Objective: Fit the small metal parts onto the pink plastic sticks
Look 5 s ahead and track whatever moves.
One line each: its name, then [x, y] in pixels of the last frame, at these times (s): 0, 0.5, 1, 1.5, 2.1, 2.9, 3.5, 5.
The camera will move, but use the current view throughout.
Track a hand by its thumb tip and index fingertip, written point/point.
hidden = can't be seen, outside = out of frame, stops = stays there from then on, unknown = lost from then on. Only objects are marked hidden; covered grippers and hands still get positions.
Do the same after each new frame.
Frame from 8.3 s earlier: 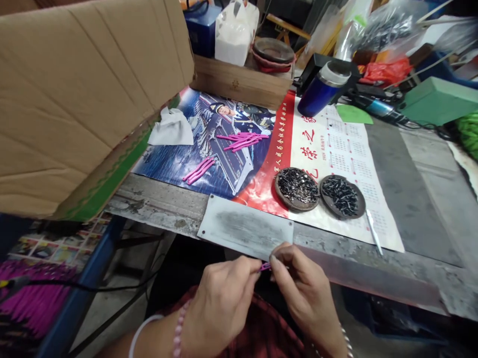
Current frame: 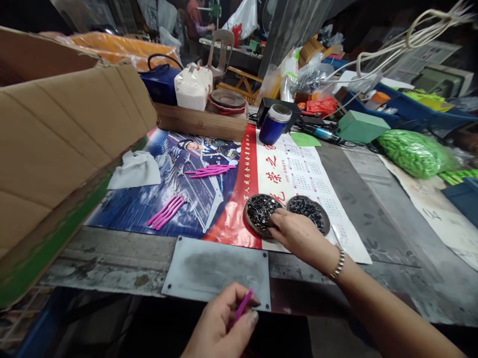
pink plastic stick: [243, 305] [237, 294] [240, 282] [242, 278] [256, 284] [256, 299] [255, 310] [244, 312]
small dark metal part: hidden [274, 249] [258, 285] [263, 277] [267, 268] hidden hidden hidden
left hand: [263, 311]/[258, 312] [252, 295]/[253, 296] [258, 282]/[255, 283] [257, 275]/[253, 285] [255, 284]/[255, 299] [243, 311]/[248, 327] [247, 311]/[253, 313] [237, 312]/[250, 315]
right hand: [272, 226]/[274, 233] [271, 248]/[281, 254] [261, 286]/[265, 285] [252, 285]/[250, 269] [272, 274]/[266, 269] [266, 319]/[247, 319] [263, 308]/[263, 317] [265, 237]/[268, 237]

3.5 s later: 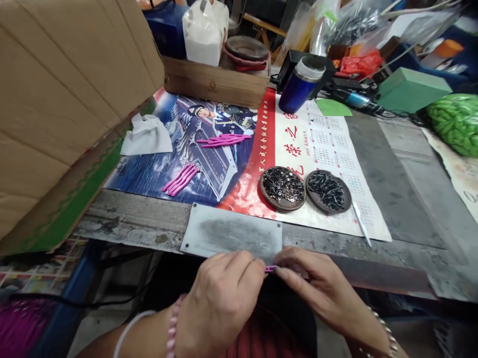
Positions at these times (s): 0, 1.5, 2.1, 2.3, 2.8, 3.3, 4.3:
pink plastic stick: [269, 270] [258, 270] [254, 257] [257, 257] [258, 258] [257, 259] [260, 266]
left hand: [261, 269]/[266, 271] [251, 269]/[263, 273] [252, 257]/[259, 251] [256, 259]/[261, 257] [257, 262]/[261, 260] [255, 266]/[262, 265] [247, 276]/[264, 276]
right hand: [276, 268]/[276, 276] [278, 208]/[282, 209] [264, 258]/[262, 263] [273, 257]/[267, 257] [267, 262]/[264, 260] [261, 264]/[260, 262] [262, 266]/[251, 273]

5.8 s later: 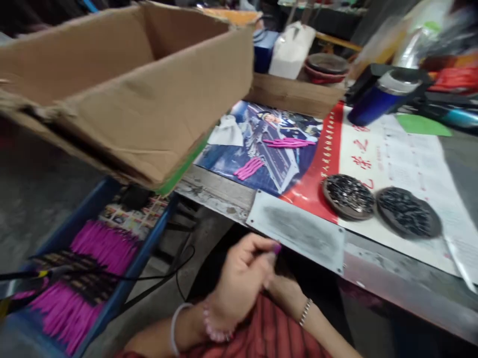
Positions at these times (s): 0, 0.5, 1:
pink plastic stick: [276, 250] [257, 255] [239, 261]
left hand: [278, 253]/[278, 250] [289, 289]/[293, 274] [237, 264]/[249, 258]

